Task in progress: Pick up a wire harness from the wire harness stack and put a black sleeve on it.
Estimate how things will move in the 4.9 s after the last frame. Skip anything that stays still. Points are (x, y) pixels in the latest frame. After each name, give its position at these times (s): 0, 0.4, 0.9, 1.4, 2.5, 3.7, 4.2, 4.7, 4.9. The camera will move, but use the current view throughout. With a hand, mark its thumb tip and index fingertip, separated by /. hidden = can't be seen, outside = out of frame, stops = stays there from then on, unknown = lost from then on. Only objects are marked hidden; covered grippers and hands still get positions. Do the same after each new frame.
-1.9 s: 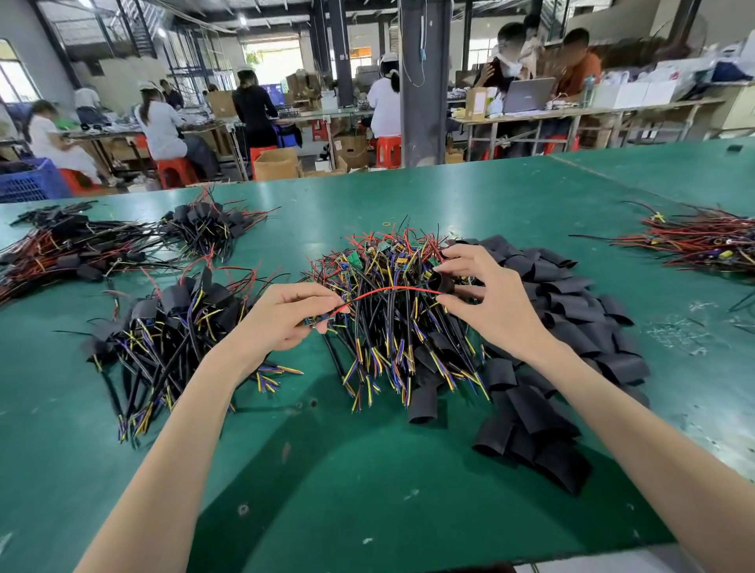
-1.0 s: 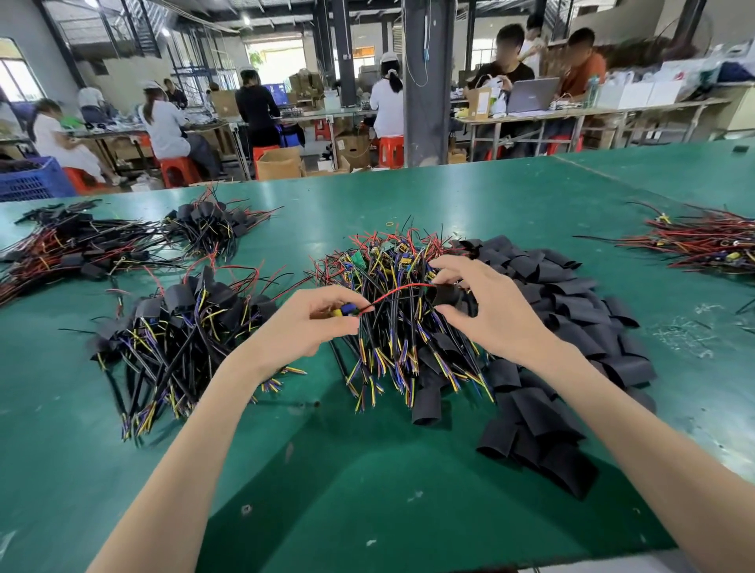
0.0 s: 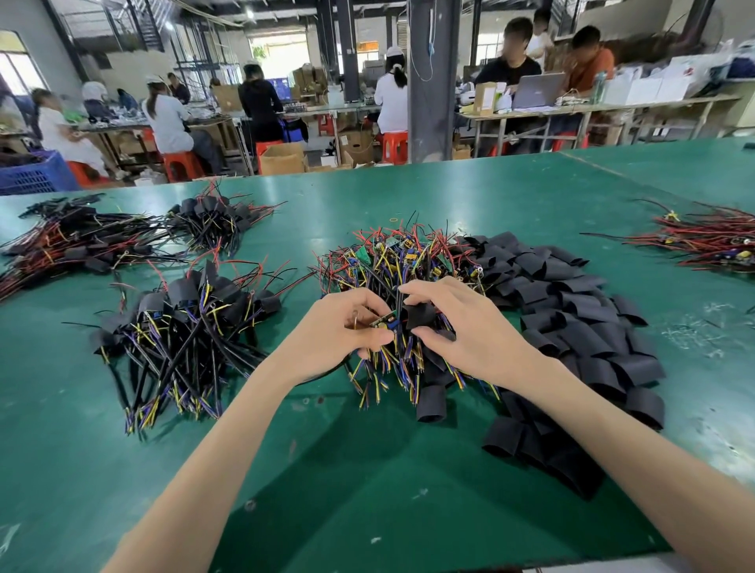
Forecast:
left hand: (390, 337)/(387, 321) (391, 330)/(392, 319) (391, 336)/(385, 320) (391, 327)/(379, 311) (399, 333)/(387, 302) (390, 330)/(385, 298) (395, 327)/(389, 290) (395, 324)/(391, 292) (387, 316)/(385, 290)
right hand: (417, 330)/(399, 284) (417, 332)/(398, 290) (413, 337)/(422, 329) (414, 332)/(425, 332) (406, 338)/(403, 316) (405, 338)/(400, 315) (408, 336)/(403, 309) (407, 337)/(386, 309) (409, 334)/(385, 304)

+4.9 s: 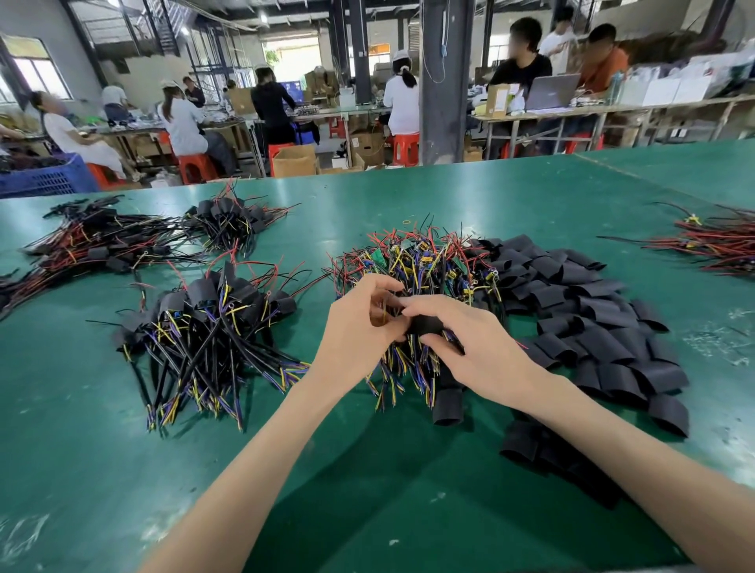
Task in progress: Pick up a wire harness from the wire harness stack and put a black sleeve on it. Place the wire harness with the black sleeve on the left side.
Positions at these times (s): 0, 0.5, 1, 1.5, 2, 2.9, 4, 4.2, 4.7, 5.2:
wire harness with small circuit board: (410, 323) (220, 252) (220, 297) hidden hidden hidden hidden hidden hidden hidden
black sleeve: (426, 325) (235, 237) (222, 288) hidden hidden hidden hidden hidden hidden hidden
wire harness with small circuit board: hidden hidden hidden hidden hidden (426, 235) (415, 206) (401, 151) (357, 290) (365, 304)
black sleeve: hidden hidden hidden (491, 302) (474, 342) (498, 299) (447, 310) (448, 308) (480, 295) (475, 289)
left hand: (403, 318)/(402, 292) (224, 242)/(200, 227) (220, 293)/(220, 278) (348, 289)/(351, 277) (360, 282)/(361, 272) (422, 241)/(422, 256) (420, 207)/(408, 200) (410, 158)/(409, 140) (369, 297)/(374, 278) (375, 311)/(384, 294)
right hand: (426, 336)/(402, 306) (474, 292)/(469, 265) (536, 294)/(514, 276) (484, 308)/(472, 290) (461, 363)/(448, 330) (481, 268)/(473, 276) (431, 324)/(424, 300) (432, 326)/(426, 302) (456, 311)/(466, 283) (457, 307)/(467, 278)

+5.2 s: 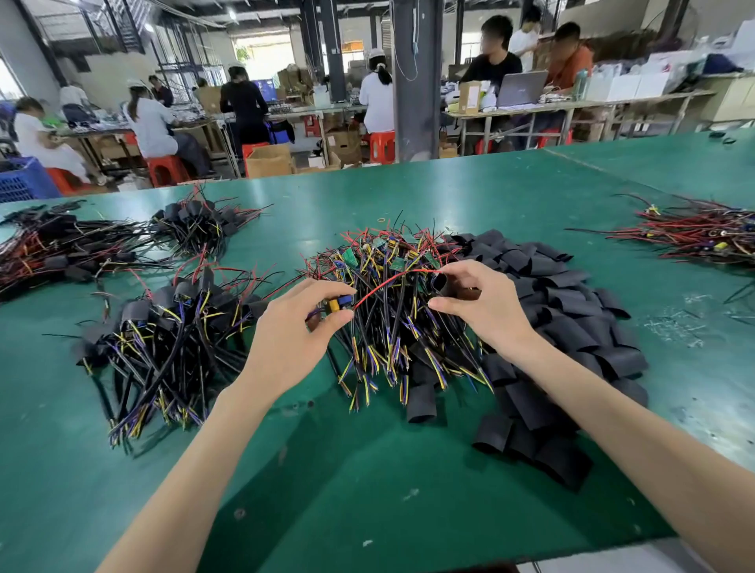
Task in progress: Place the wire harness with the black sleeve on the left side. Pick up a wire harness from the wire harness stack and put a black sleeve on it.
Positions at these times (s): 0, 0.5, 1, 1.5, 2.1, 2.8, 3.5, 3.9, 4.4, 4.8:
wire harness with small circuit board: (335, 305) (337, 313) (341, 311) (368, 315) (379, 321) (381, 325) (387, 329) (342, 289) (173, 301) hidden
black sleeve: (446, 285) (450, 276) (447, 288) (412, 312) (407, 317) (406, 325) (400, 329) (354, 286) (181, 288) hidden
left hand: (346, 311)/(354, 294) (347, 320)/(355, 303) (353, 319)/(357, 288) (377, 325)/(372, 273) (384, 330)/(387, 286) (388, 336)/(382, 277) (378, 331)/(380, 293) (332, 294)/(329, 260) (172, 297)/(166, 289) (230, 270)/(230, 250)
right hand: (429, 304)/(437, 275) (430, 293)/(440, 265) (437, 304)/(436, 275) (403, 330)/(399, 294) (395, 336)/(392, 299) (393, 337)/(386, 308) (388, 346)/(381, 310) (411, 289)/(416, 259) (485, 290)/(485, 278) (497, 302)/(498, 282)

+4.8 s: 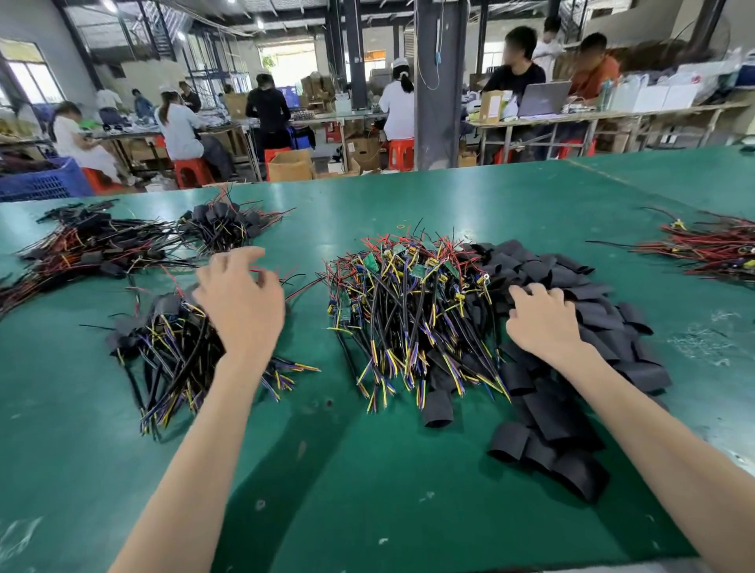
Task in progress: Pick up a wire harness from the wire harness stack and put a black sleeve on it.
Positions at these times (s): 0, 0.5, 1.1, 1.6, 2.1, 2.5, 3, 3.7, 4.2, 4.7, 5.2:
wire harness with small circuit board: hidden hidden (356, 264) (355, 246) (322, 155) (348, 251) (331, 294) (328, 291) (361, 305) (396, 314) (401, 318)
black sleeve: hidden (504, 291) (494, 292) (490, 290) (487, 291) (482, 295) (473, 299) (458, 300) (445, 303) (426, 314) (423, 323)
left hand: (258, 271)/(258, 252) (372, 249)/(361, 258) (350, 261)/(353, 255) (356, 230)/(352, 221) (309, 160)/(327, 144) (378, 261)/(369, 256) (347, 300)/(355, 287) (344, 293)/(352, 281) (370, 313)/(380, 273) (403, 322)/(398, 303) (406, 324)/(402, 305)
right hand: (516, 312)/(517, 292) (498, 297)/(515, 284) (480, 295)/(498, 283) (479, 295)/(496, 280) (471, 294)/(489, 277) (472, 300)/(485, 277) (461, 307)/(466, 286) (441, 313)/(441, 287) (435, 313)/(439, 286) (419, 328)/(418, 295) (415, 334)/(412, 303)

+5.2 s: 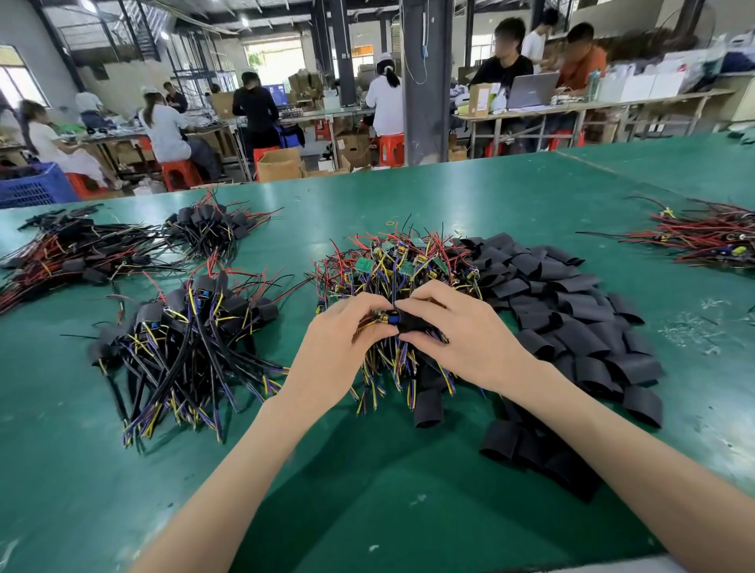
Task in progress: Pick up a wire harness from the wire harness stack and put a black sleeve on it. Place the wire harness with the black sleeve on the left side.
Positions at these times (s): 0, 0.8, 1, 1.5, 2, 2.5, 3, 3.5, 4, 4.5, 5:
wire harness with small circuit board: (389, 318) (387, 325) (387, 325) (387, 326) (188, 289) (210, 287) stops
black sleeve: (412, 321) (402, 327) (401, 327) (403, 327) (198, 282) (215, 275) stops
wire harness with small circuit board: hidden hidden hidden hidden hidden hidden hidden hidden (398, 245) (400, 245) (374, 189)
left hand: (393, 324)/(389, 304) (383, 318)/(376, 298) (383, 323)/(374, 298) (384, 325)/(382, 295) (185, 284)/(202, 267) (266, 279)/(270, 259) (375, 227)/(385, 230) (402, 252)/(391, 257) (398, 252)/(391, 255) (397, 246)/(388, 255) (380, 178)/(384, 170)
right hand: (404, 334)/(399, 302) (398, 338)/(396, 310) (401, 336)/(399, 310) (397, 339)/(398, 305) (434, 300)/(434, 279) (495, 292)/(490, 286) (491, 311)/(491, 296) (516, 312)/(526, 306) (527, 312)/(538, 303) (517, 308)/(528, 295) (524, 296)/(522, 286)

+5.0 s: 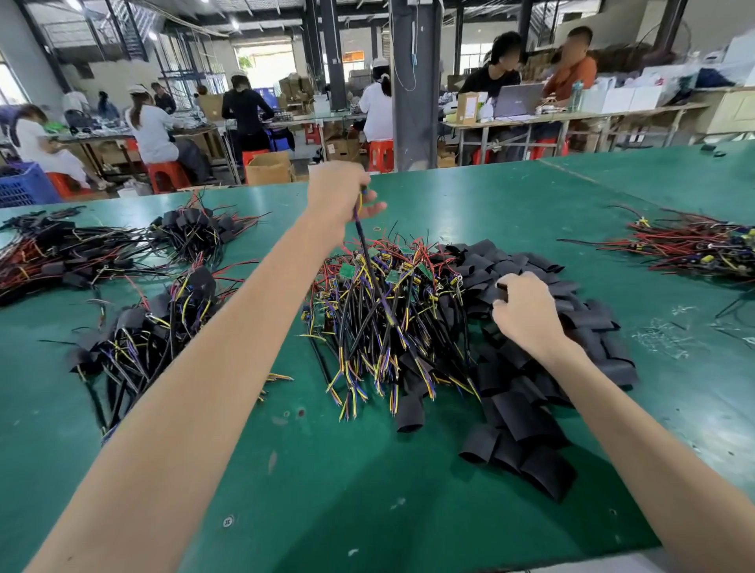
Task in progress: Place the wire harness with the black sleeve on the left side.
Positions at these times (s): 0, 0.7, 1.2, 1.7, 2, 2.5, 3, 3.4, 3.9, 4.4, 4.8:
wire harness with small circuit board: (359, 196) (319, 303) (321, 313) (328, 321) (324, 324) (358, 322) (384, 327) (386, 333) (382, 334) (384, 337) (380, 327)
black sleeve: (500, 294) (462, 299) (449, 307) (446, 304) (446, 304) (427, 317) (409, 324) (410, 331) (403, 335) (404, 335) (401, 323)
left hand: (364, 186)/(368, 178) (346, 306)/(348, 308) (346, 313)/(344, 320) (353, 321)/(350, 330) (353, 327)/(350, 335) (365, 334)/(367, 292) (384, 341)/(387, 314) (380, 339)/(390, 317) (385, 341)/(387, 303) (376, 341)/(387, 308) (372, 332)/(370, 306)
right hand: (505, 302)/(503, 292) (481, 325)/(460, 287) (439, 326)/(432, 267) (439, 323)/(431, 276) (438, 322)/(431, 275) (419, 332)/(411, 293) (397, 335)/(393, 305) (396, 346)/(392, 313) (393, 352)/(387, 317) (389, 350)/(382, 315) (391, 336)/(384, 299)

